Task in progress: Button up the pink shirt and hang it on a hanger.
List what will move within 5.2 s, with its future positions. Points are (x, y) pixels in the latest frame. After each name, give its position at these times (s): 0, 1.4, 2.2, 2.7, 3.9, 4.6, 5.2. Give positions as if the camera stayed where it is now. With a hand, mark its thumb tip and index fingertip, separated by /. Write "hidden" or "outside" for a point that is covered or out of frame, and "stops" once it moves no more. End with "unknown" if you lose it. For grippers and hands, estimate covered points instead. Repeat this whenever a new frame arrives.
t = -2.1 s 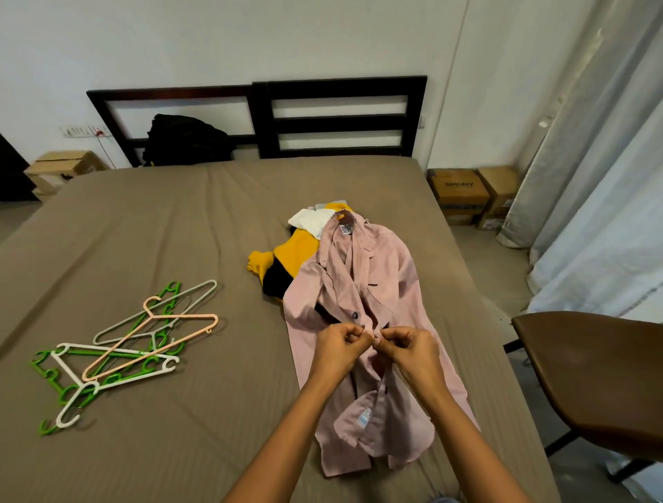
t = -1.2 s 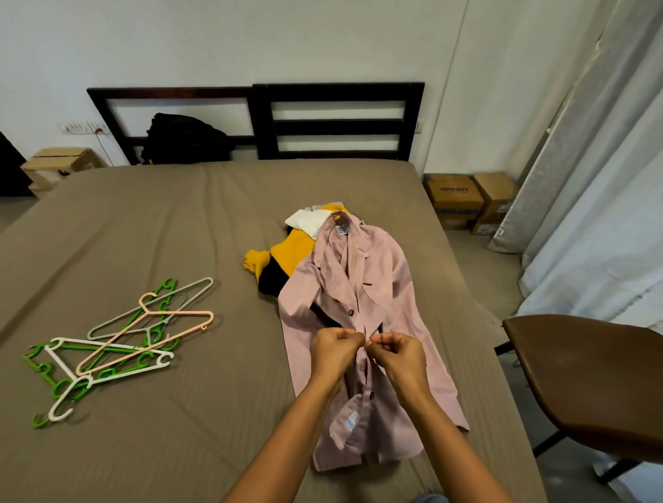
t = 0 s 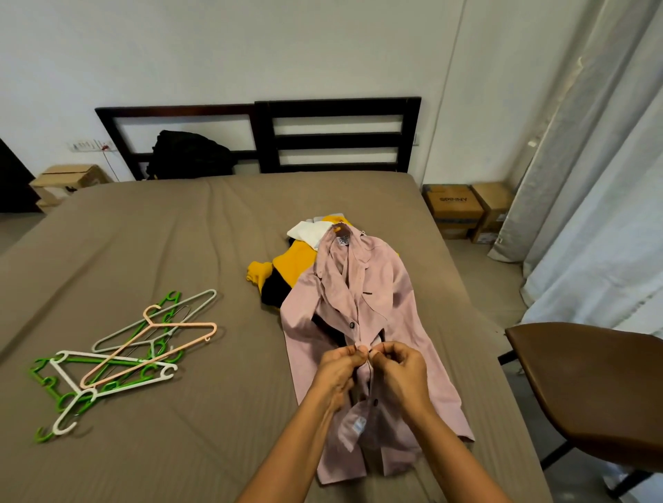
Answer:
pink button-up shirt: (365, 338) (367, 336) (367, 351) (367, 362) (365, 365) (366, 358) (367, 366)
left hand: (366, 354)/(371, 352) (355, 338)/(361, 347) (350, 343)/(351, 350) (359, 346)/(364, 350) (363, 342)/(359, 344) (363, 346)/(367, 345) (362, 353)/(365, 353)
right hand: (375, 355)/(370, 356) (370, 348)/(373, 344) (373, 354)/(375, 353) (364, 348)/(364, 348) (370, 347)/(363, 342) (366, 347)/(368, 344) (366, 359)/(368, 361)

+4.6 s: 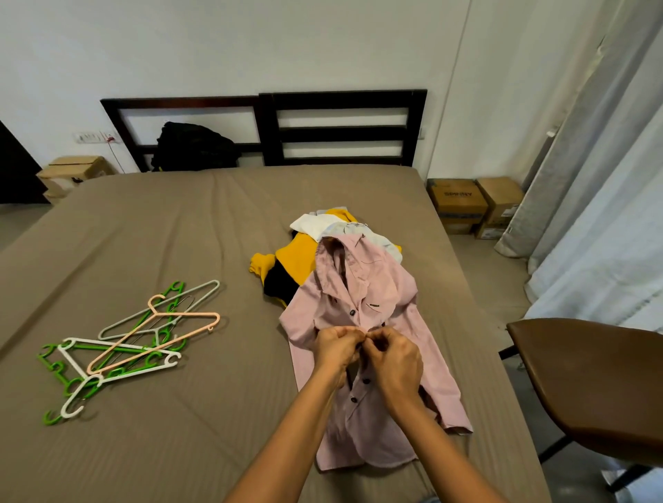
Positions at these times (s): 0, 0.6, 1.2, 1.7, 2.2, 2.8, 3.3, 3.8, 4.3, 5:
pink button-up shirt: (366, 347) (367, 355) (371, 353) (382, 362) (379, 364) (381, 368) (384, 370) (380, 373) (380, 377) (376, 378)
left hand: (363, 336)/(367, 335) (362, 342)/(365, 343) (352, 333)/(359, 341) (359, 332)/(356, 334) (362, 333)/(358, 328) (367, 339)/(363, 334) (370, 342)/(367, 336) (369, 347)/(364, 343) (366, 342)/(368, 344) (368, 346)/(350, 351)
right hand: (366, 336)/(368, 334) (366, 348)/(368, 350) (369, 341)/(365, 337) (384, 329)/(381, 332) (378, 327)/(374, 329) (371, 339)/(371, 334) (375, 346)/(373, 348) (380, 349)/(372, 357) (373, 348)/(370, 347) (373, 346)/(373, 355)

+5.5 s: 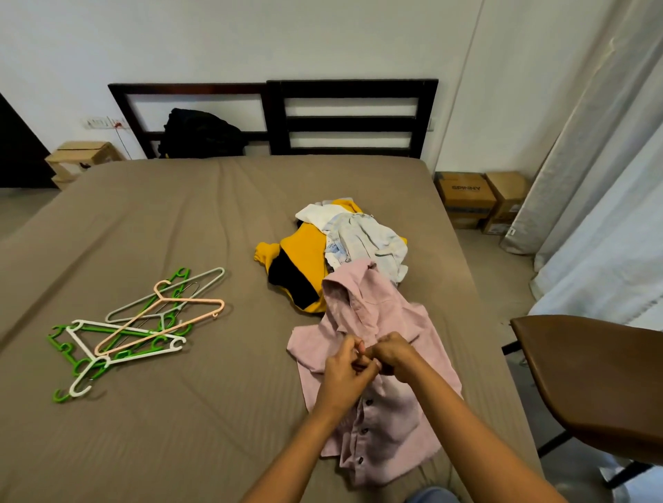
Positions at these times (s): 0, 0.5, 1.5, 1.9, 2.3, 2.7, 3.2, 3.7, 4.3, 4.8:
pink button-up shirt: (381, 379) (381, 380) (381, 383) (383, 387) (386, 389) (385, 393) (380, 391) (376, 387) (374, 382) (348, 338)
left hand: (376, 361)/(364, 354) (362, 337)/(366, 344) (363, 343)/(364, 339) (363, 346)/(365, 347) (366, 346)/(369, 347) (367, 348)/(368, 351) (365, 339)/(365, 347) (368, 348)/(373, 350) (351, 345)/(357, 346) (241, 377)/(239, 379)
right hand: (368, 360)/(373, 355) (368, 347)/(363, 347) (371, 342)/(371, 350) (369, 353)/(374, 345) (372, 349)/(371, 351) (374, 351)/(372, 352) (369, 347)/(371, 344) (381, 342)/(377, 345) (358, 344)/(356, 342) (261, 341)/(257, 332)

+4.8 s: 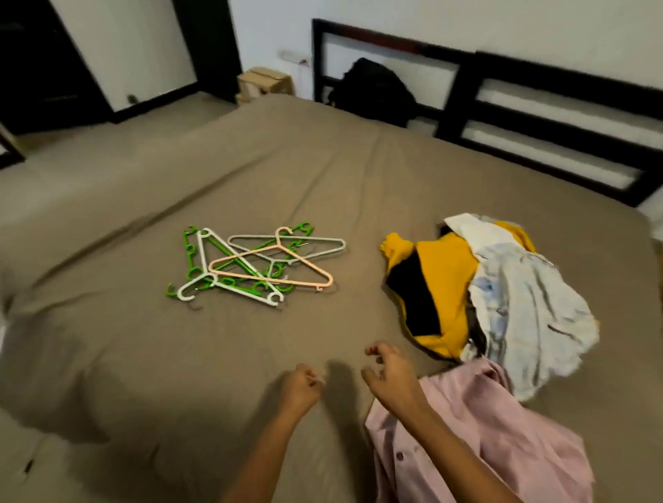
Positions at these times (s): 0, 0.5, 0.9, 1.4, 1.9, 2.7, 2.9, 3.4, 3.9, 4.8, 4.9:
pink button-up shirt: (487, 441) (487, 441) (487, 441) (487, 441) (479, 499) (500, 474) (461, 481) (461, 481) (461, 481) (455, 461) (460, 460)
peach plastic hanger: (275, 264) (275, 264) (262, 236) (447, 345) (506, 381) (596, 374) (597, 403) (553, 415) (504, 369) (538, 422) (555, 427)
left hand: (323, 384)/(319, 384) (271, 373)/(258, 363) (269, 374)/(256, 364) (398, 395)/(386, 377) (410, 398)/(401, 398) (407, 267)/(392, 260) (424, 324)/(404, 299) (448, 364)/(452, 370) (418, 340)/(423, 351) (438, 346)/(443, 353) (435, 339)/(442, 345)
right hand: (366, 366)/(365, 351) (296, 286)/(291, 276) (291, 279)/(287, 274) (515, 376)/(501, 367) (572, 433)/(562, 427) (648, 464)/(627, 444) (635, 497)/(607, 472) outside/(589, 489) (615, 400)/(633, 379) (580, 443)/(569, 427) (600, 443)/(588, 430)

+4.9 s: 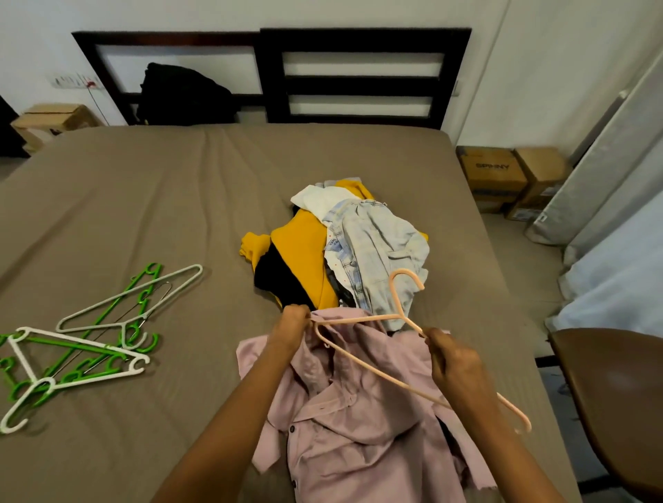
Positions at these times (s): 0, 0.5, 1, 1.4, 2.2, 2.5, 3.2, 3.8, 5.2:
pink button-up shirt: (360, 415) (383, 437) (371, 485) (349, 501) outside outside (358, 494) (370, 358) (360, 356)
peach plastic hanger: (399, 349) (408, 331) (414, 310) (382, 306) (326, 199) (329, 276) (377, 287) (356, 254) (348, 273)
left hand: (303, 320)/(310, 323) (383, 262)/(384, 268) (389, 230)/(386, 227) (340, 232)/(350, 231) (197, 59)/(179, 56) (247, 234)/(280, 212) (340, 253)/(350, 245) (336, 236)/(342, 233) (351, 334)/(346, 337)
right hand: (431, 343)/(423, 337) (439, 318)/(422, 305) (458, 290)/(416, 296) (430, 333)/(408, 325) unknown

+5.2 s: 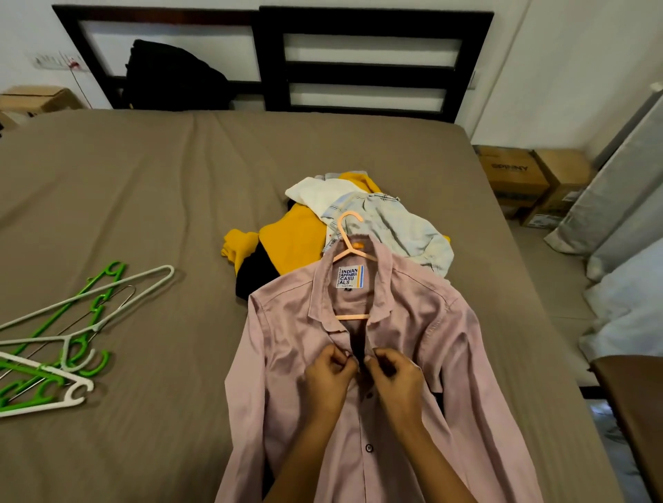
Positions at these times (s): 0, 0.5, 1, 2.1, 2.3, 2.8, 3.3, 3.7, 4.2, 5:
pink button-up shirt: (365, 389) (372, 410) (372, 423) (363, 421) (360, 409) (350, 374) (446, 353) hidden hidden hidden
peach plastic hanger: (351, 280) (351, 280) (351, 280) (351, 280) (351, 280) (352, 276) (470, 136) hidden hidden hidden
left hand: (355, 362)/(347, 366) (357, 363)/(368, 356) (358, 368)/(365, 358) (355, 367)/(336, 364) (341, 364)/(329, 360) (311, 294)/(304, 275) (372, 109)/(371, 121) unknown
right hand: (369, 358)/(370, 354) (370, 366)/(366, 364) (373, 379)/(366, 368) (363, 374)/(359, 373) (357, 371)/(355, 371) (364, 257)/(361, 249) (516, 59)/(522, 44) unknown

